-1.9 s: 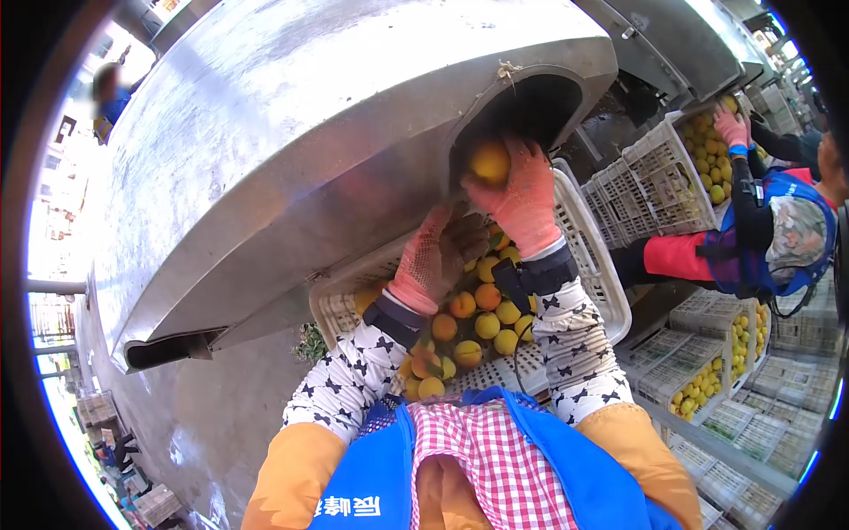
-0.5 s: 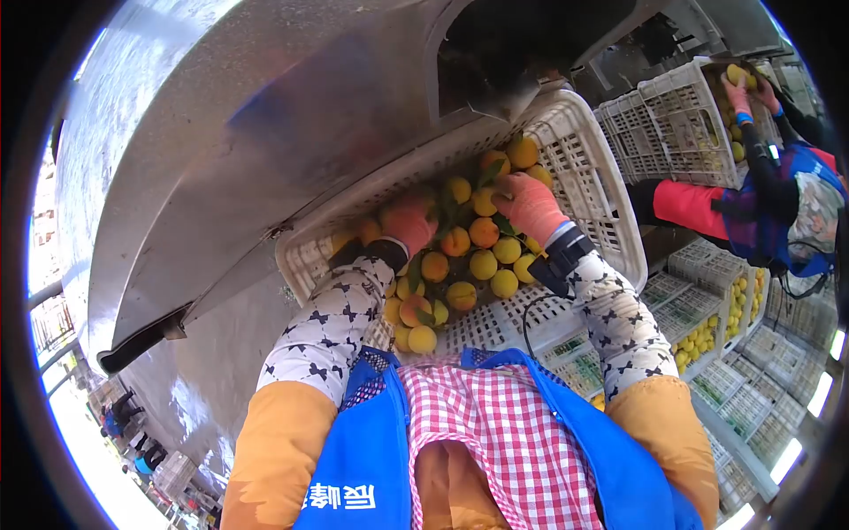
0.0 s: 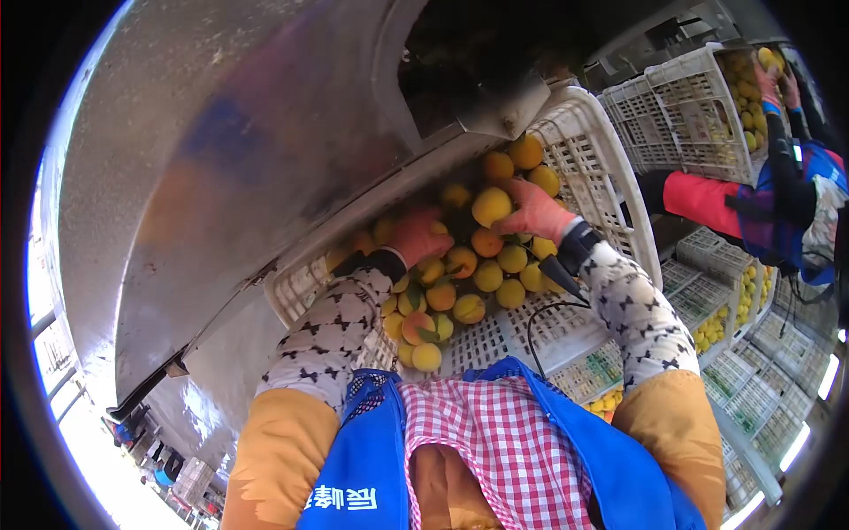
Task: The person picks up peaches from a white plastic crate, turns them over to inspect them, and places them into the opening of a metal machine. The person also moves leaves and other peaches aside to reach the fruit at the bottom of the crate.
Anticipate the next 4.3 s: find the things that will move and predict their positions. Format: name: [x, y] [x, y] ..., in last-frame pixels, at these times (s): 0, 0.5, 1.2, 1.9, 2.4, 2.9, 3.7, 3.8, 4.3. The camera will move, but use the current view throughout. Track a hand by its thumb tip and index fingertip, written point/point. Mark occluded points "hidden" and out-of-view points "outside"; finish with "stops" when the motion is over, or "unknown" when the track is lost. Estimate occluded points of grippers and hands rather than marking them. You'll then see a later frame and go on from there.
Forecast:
yellow peach with a long leaf: [492, 207] [598, 167] [483, 63] hidden hidden hidden hidden hidden hidden
golden peach: [497, 167] [497, 167] [497, 167] [497, 167] [510, 184] [588, 175] hidden hidden hidden
yellow peach with leaves: hidden hidden hidden hidden hidden hidden [452, 261] [456, 256] [526, 258]
red-blushed peach: hidden hidden hidden hidden hidden hidden [390, 243] [372, 238] [434, 271]
yellow peach with a light blush: hidden hidden hidden hidden [426, 292] [429, 305] [404, 314] [399, 321] [440, 364]
left hand: [446, 246]/[433, 211] [464, 275]/[456, 263] [477, 276]/[464, 258] [463, 306]/[443, 265] [460, 279]/[433, 250] [469, 296]/[442, 258] [325, 254]/[436, 234] [298, 253]/[428, 216] [335, 287]/[478, 239]
right hand: [494, 226]/[491, 186] [586, 229]/[606, 103] [468, 106]/[520, 25] [541, 167]/[543, 152] [521, 196]/[506, 159] [610, 247]/[611, 115] [536, 236]/[541, 154] [522, 287]/[529, 200] [564, 281]/[534, 193]

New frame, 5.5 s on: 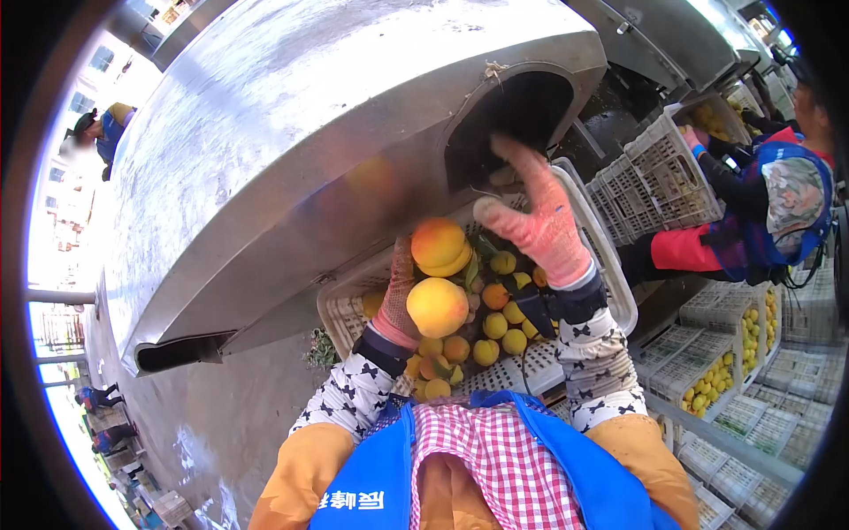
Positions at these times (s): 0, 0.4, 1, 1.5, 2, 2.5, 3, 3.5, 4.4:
red-blushed peach: [440, 246] [474, 230] [476, 145] hidden hidden hidden hidden hidden hidden
yellow peach with a light blush: [438, 306] [459, 307] [441, 292] [465, 261] [483, 152] hidden hidden hidden hidden
yellow peach: [468, 261] [468, 261] [468, 261] [468, 261] [468, 261] [467, 260] [516, 225] [496, 174] hidden
left hand: [391, 237]/[466, 244] [425, 218]/[491, 224] [412, 249]/[456, 261] [432, 239]/[466, 231] [432, 279]/[443, 290] [428, 316]/[425, 290] [442, 308]/[444, 292] [418, 328]/[416, 322] [431, 242]/[469, 246]
right hand: [474, 221]/[504, 137] [471, 273]/[486, 191] [466, 167]/[494, 127] [465, 295]/[467, 224] [466, 163]/[497, 119] [463, 259]/[473, 249] [510, 252]/[523, 189] [485, 187]/[512, 138] [489, 281]/[491, 234]

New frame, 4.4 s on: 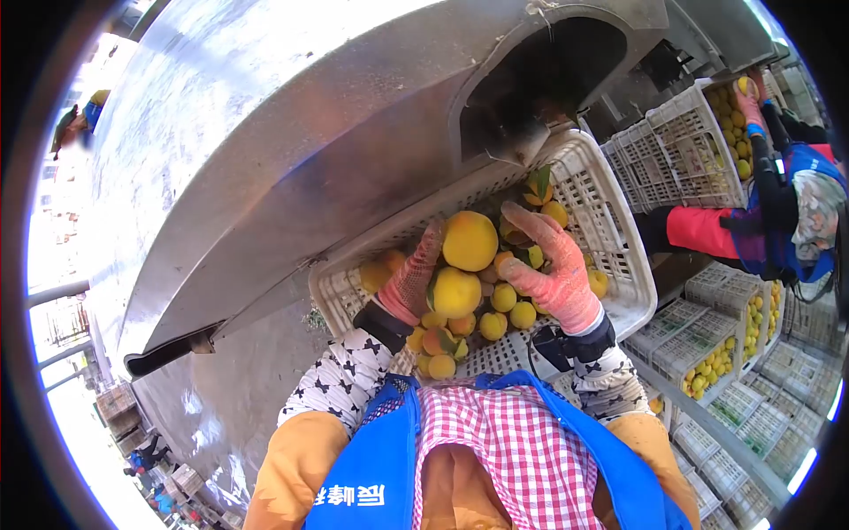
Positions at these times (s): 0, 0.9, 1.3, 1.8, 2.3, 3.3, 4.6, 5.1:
yellow peach: [468, 241] [546, 182] [493, 105] hidden hidden hidden hidden hidden
yellow peach with leaves: [455, 291] [483, 288] [441, 272] [476, 262] [519, 142] hidden hidden hidden
orange peach: hidden hidden hidden hidden hidden hidden [465, 227] [467, 256]
pale yellow peach with a pink spot: hidden hidden hidden hidden hidden hidden [457, 294] [468, 325]
left hand: [438, 222]/[483, 222] [482, 246]/[492, 221] [411, 243]/[433, 234] [438, 243]/[464, 213] [389, 255]/[410, 238] [396, 275]/[386, 259] [427, 232]/[483, 228] [440, 279]/[494, 233]
right hand: [508, 270]/[511, 213] [526, 212]/[572, 133] [484, 135]/[508, 84] [474, 283]/[477, 222] [495, 162]/[551, 105] [510, 245]/[519, 222] [531, 278]/[541, 204] [514, 309]/[553, 192]

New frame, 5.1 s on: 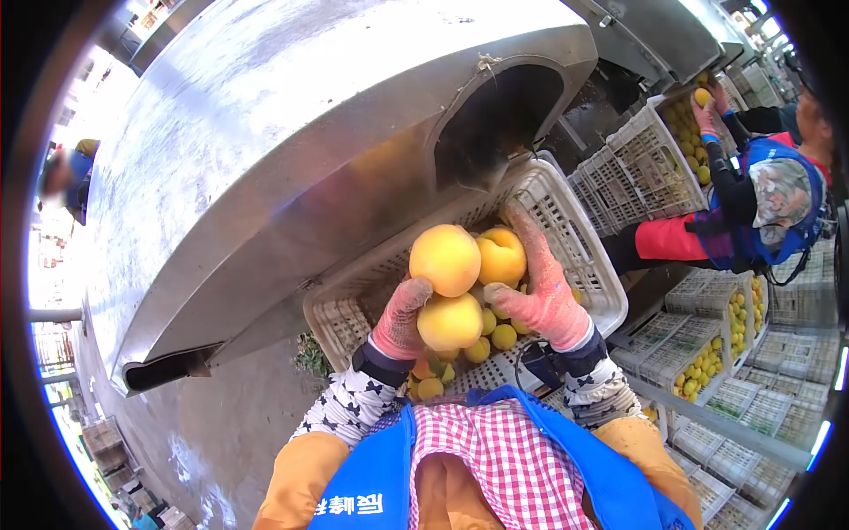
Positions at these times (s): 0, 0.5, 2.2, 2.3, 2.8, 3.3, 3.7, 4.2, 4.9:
red-blushed peach: [499, 257] [480, 168] hidden hidden hidden hidden hidden hidden hidden
orange peach: [444, 260] [420, 263] [470, 122] [469, 124] [494, 178] [494, 178] [411, 281] [420, 273] [414, 323]
pale yellow peach with a pink spot: [450, 321] [429, 320] [423, 271] [423, 265] [483, 227] [481, 151] hidden hidden hidden
greenish-yellow peach: hidden hidden hidden hidden hidden hidden [441, 315] [447, 317] [462, 321]
left hand: [423, 277]/[466, 246] [392, 275]/[437, 267] [394, 252]/[418, 245] [387, 241]/[417, 233] [408, 230]/[454, 231] [417, 260]/[444, 265] [396, 278]/[400, 275] [400, 269]/[417, 273] [414, 307]/[453, 289]
right hand: [487, 302]/[513, 207] [457, 182]/[501, 128] [452, 161]/[484, 125] [455, 184]/[487, 130] [470, 260]/[498, 184] [463, 173]/[492, 138] [479, 244]/[483, 233] [435, 318]/[444, 299] [435, 350]/[450, 261]

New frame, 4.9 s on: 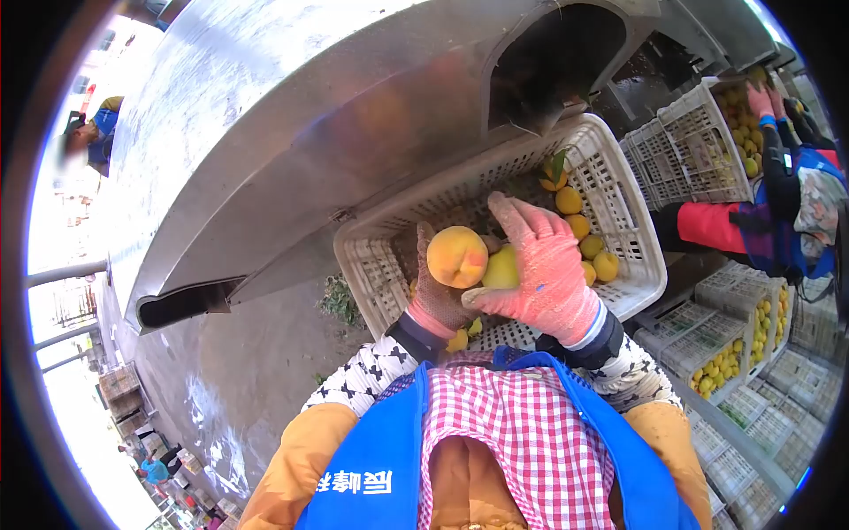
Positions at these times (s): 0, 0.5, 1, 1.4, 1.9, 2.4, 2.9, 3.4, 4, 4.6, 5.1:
orange peach: [456, 257] [495, 267] [501, 222] [534, 141] [521, 60] hidden hidden hidden hidden hidden hidden
greenish-yellow peach: [501, 269] [512, 305] [515, 285] [524, 232] [485, 210] [507, 202] [545, 115] hidden hidden hidden hidden
yellow peach: hidden hidden hidden hidden hidden hidden hidden [532, 265] [553, 214] [576, 150] [538, 105]
pale yellow peach with a leaf: hidden hidden hidden hidden hidden hidden hidden [518, 275] [516, 275] [518, 267] [462, 310]
golden peach with a leaf: hidden hidden hidden hidden hidden hidden hidden hidden hidden [493, 293] [438, 354]
left hand: [453, 247]/[495, 234] [437, 240]/[506, 235] [456, 216]/[517, 211] [477, 158]/[534, 161] [455, 197]/[477, 183] [481, 197]/[497, 159] [475, 191]/[488, 158] [450, 247]/[443, 244] [517, 290]/[503, 272] [521, 283]/[513, 262] [461, 328]/[477, 286]
right hand: [472, 295]/[498, 200] [502, 293]/[495, 210] [494, 274]/[521, 189] [507, 194]/[557, 104] [504, 91]/[535, 56] [521, 217]/[535, 158] [530, 142]/[556, 87] [555, 82]/[572, 58] [545, 274]/[533, 261] [573, 187]/[569, 117] [519, 125]/[554, 71]

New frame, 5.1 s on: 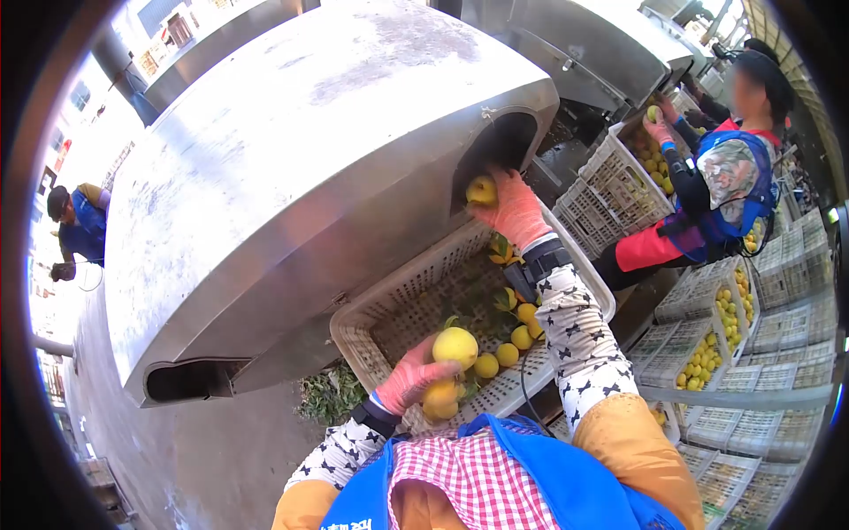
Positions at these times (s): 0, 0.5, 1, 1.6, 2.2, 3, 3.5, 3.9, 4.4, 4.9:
yellow peach: [482, 192] [466, 140] hidden hidden hidden hidden hidden hidden hidden hidden
pale yellow peach with a leaf: [455, 348] [445, 313] [497, 282] [469, 141] hidden hidden hidden hidden hidden hidden
golden peach with a leaf: [442, 394] [440, 359] [467, 306] [442, 288] [485, 266] hidden hidden hidden hidden hidden
pale yellow peach: hidden hidden hidden hidden hidden hidden [523, 305] [523, 310] [525, 247] hidden
yellow peach: hidden hidden hidden hidden hidden hidden [486, 373] [470, 370] [466, 266] [443, 265]
left hand: [457, 364]/[460, 336] [458, 332]/[431, 299] [491, 308]/[467, 250] [418, 274]/[434, 266] [489, 294]/[478, 278] [472, 290]/[470, 288] [490, 385]/[486, 365] [475, 380]/[464, 365] [446, 264]/[477, 274] [415, 261]/[456, 270]
right hand: [469, 210]/[489, 164] [474, 202]/[490, 161] [496, 304]/[491, 244] [476, 196]/[495, 160] [476, 295]/[501, 236] [462, 192]/[479, 161] [532, 309]/[534, 299] [525, 316]/[521, 302] [533, 260]/[532, 225] [461, 187]/[485, 152]

